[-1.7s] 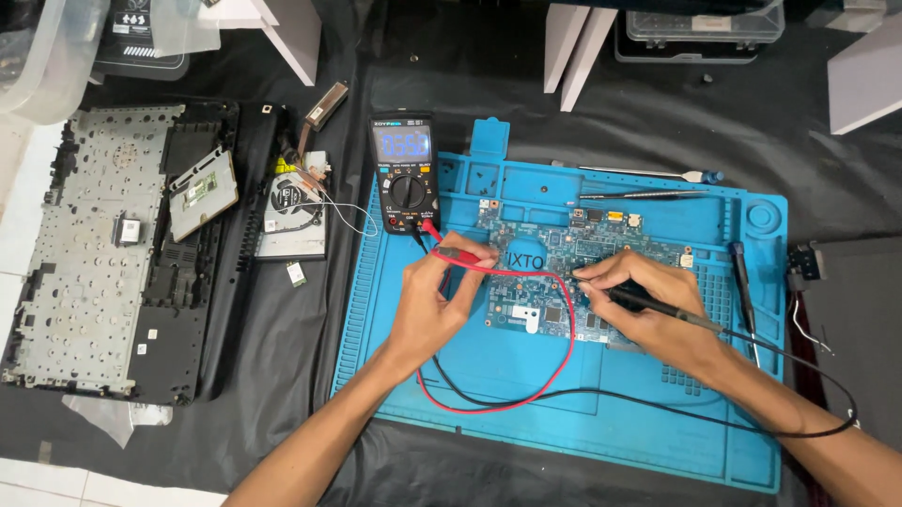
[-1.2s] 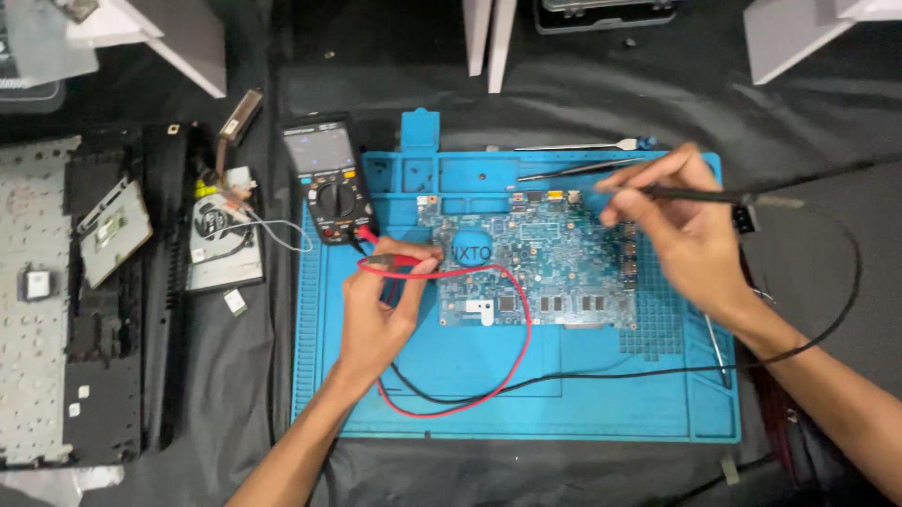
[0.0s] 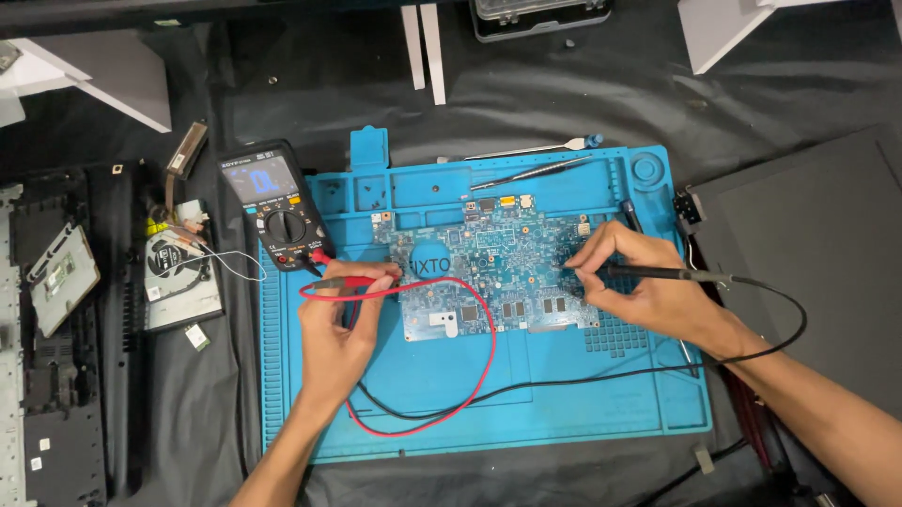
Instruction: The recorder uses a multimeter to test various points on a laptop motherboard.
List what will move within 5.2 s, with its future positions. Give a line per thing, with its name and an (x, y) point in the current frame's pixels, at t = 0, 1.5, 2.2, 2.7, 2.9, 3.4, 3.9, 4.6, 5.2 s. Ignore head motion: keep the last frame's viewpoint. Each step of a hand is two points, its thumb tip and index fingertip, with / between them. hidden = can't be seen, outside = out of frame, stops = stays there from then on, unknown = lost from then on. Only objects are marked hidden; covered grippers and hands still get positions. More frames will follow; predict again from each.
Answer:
red multimeter probe: (352, 283) (356, 283) (358, 282) (358, 283) (359, 284) (359, 283) (307, 300) (233, 298) (227, 298)
black multimeter probe: (637, 272) (640, 276) (643, 259) (641, 261) (642, 262) (641, 264) (563, 264) (340, 194) (339, 196)
left hand: (384, 283)/(385, 276) (387, 284)/(386, 277) (388, 284)/(387, 277) (388, 284)/(387, 277) (388, 284)/(387, 277) (390, 282)/(389, 276) (324, 287)/(327, 279) (237, 276)/(225, 228) (227, 274)/(226, 229)
right hand: (583, 288)/(591, 273) (583, 290)/(591, 274) (584, 277)/(591, 266) (583, 280)/(588, 269) (581, 280)/(588, 271) (583, 283)/(591, 270) (512, 275)/(492, 244) (298, 209)/(316, 211) (293, 212)/(320, 214)

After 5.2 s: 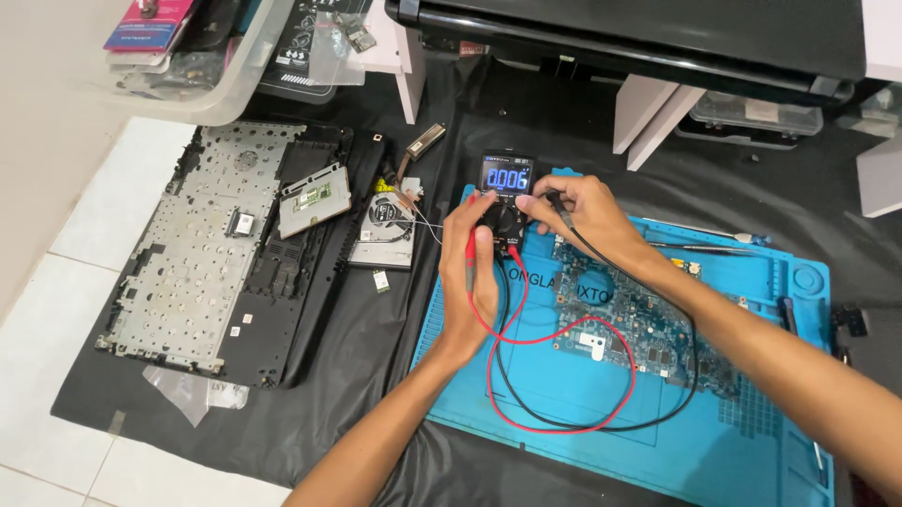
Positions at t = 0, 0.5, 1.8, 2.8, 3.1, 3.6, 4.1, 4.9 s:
red multimeter probe: (471, 246) (472, 247) (550, 286) (546, 283) (549, 290) stops
black multimeter probe: (555, 203) (557, 206) (878, 461) (697, 264) (663, 260) (655, 266) stops
left hand: (484, 228)/(490, 196) (484, 228)/(492, 197) (566, 275)/(583, 255) (564, 286)/(565, 284) (566, 294)/(566, 290) stops
right hand: (519, 203)/(527, 213) (519, 203)/(527, 212) (866, 462)/(873, 444) (661, 271)/(650, 258) (616, 269)/(622, 260) (613, 279)/(621, 266) stops

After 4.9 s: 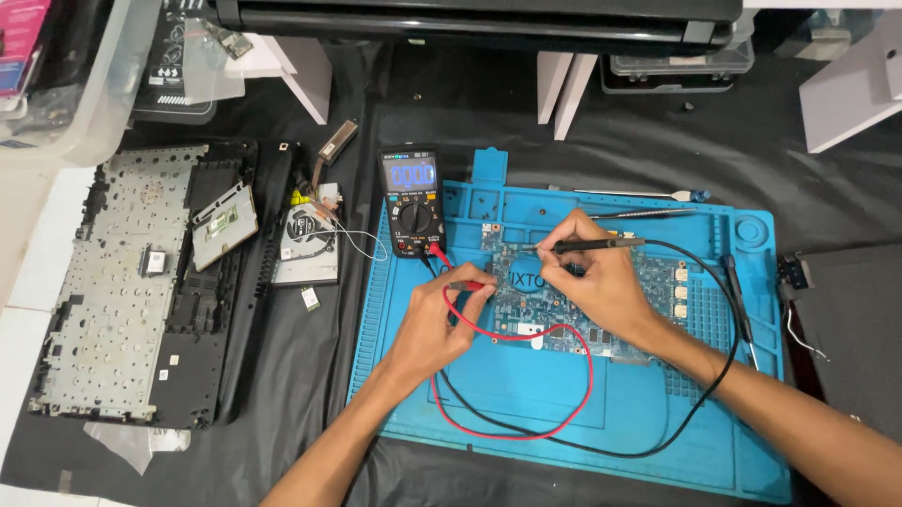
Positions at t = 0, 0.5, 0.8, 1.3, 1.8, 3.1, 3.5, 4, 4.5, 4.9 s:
black multimeter probe: (581, 245) (581, 245) (580, 246) (579, 246) (579, 247) (578, 248) (579, 247) (578, 246) (581, 235) (524, 197)
right hand: (542, 264)/(548, 251) (541, 267)/(547, 254) (541, 266)/(545, 252) (541, 266)/(545, 251) (539, 267)/(547, 253) (540, 267)/(548, 255) (541, 268)/(547, 256) (538, 266)/(544, 253) (537, 250)/(527, 241) (513, 229)/(510, 210)

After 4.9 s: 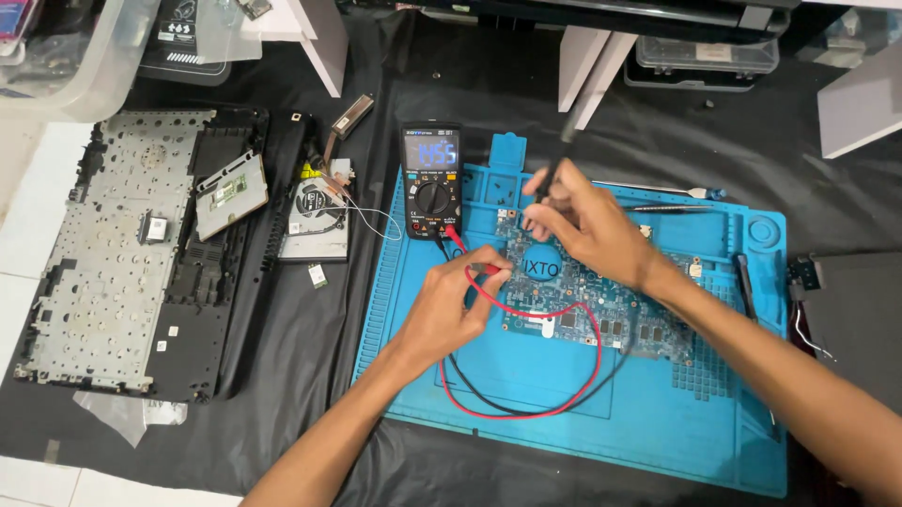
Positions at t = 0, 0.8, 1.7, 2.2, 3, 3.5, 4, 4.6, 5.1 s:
black multimeter probe: (547, 180) (536, 165) stops

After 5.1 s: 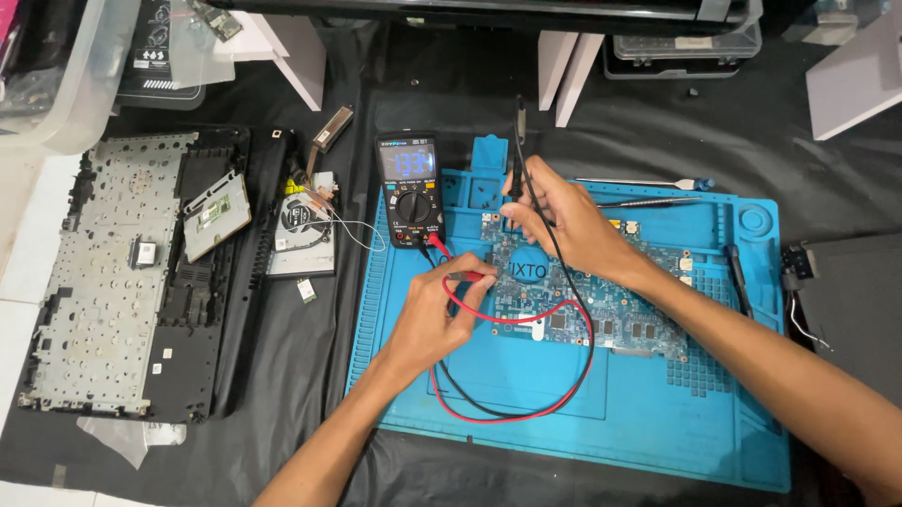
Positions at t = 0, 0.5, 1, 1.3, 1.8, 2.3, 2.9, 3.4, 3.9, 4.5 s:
black multimeter probe: (517, 169) (518, 167) (520, 166) (519, 165) (590, 199) (705, 348) (650, 366) stops
right hand: (504, 214)/(510, 194) (505, 211)/(512, 191) (507, 209)/(513, 193) (505, 211)/(510, 190) (551, 219)/(562, 206) (646, 348)/(652, 338) (607, 371)/(600, 349) (599, 368)/(593, 351) (604, 372)/(594, 350) (607, 371)/(599, 350)

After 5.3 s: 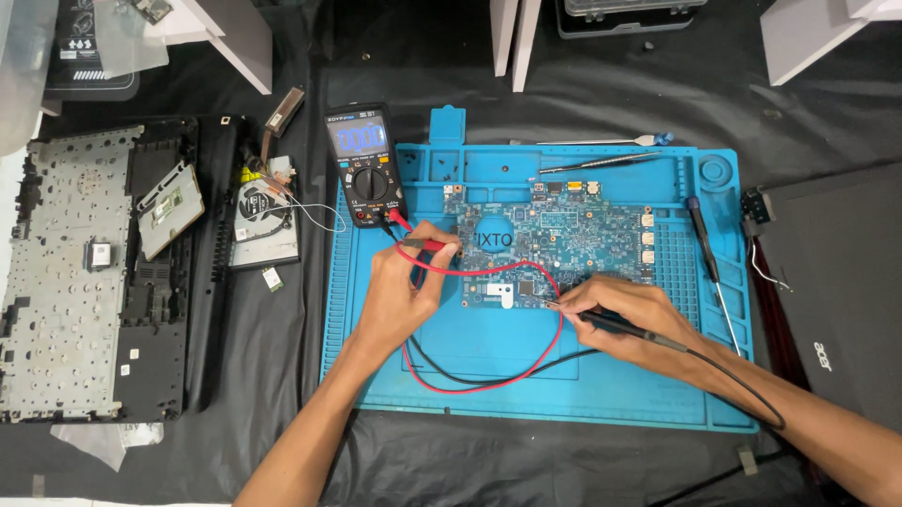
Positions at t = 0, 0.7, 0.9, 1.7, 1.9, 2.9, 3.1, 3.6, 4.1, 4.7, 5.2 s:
black digital multimeter: (365, 168) (365, 168) (365, 168) (365, 168) (365, 168) (365, 168) (365, 168) (365, 168) (365, 168) (365, 168) (353, 113)
red multimeter probe: (431, 245) (431, 245) (431, 245) (431, 247) (430, 250) (362, 231) (374, 260) (384, 152) (392, 63) (472, 182) (455, 154)
black multimeter probe: (610, 324) (610, 324) (610, 323) (612, 324) (621, 330) (640, 418) (373, 296) (375, 138) (376, 45) (457, 163) (433, 118)
left hand: (450, 246)/(451, 246) (452, 246)/(450, 245) (452, 246)/(451, 246) (451, 247)/(450, 247) (450, 245)/(448, 242) (365, 230)/(382, 207) (412, 248)/(436, 224) (414, 253)/(455, 258) (288, 206)/(369, 286) (311, 180)/(324, 166) (340, 122)/(332, 89)
right hand: (572, 334)/(564, 316) (574, 334)/(566, 318) (573, 333)/(568, 318) (574, 333)/(568, 320) (574, 337)/(570, 321) (568, 459)/(534, 410) (366, 347)/(346, 276) (327, 268)/(352, 232) (358, 72)/(380, 95) (412, 114)/(411, 151) (377, 110)/(390, 104)

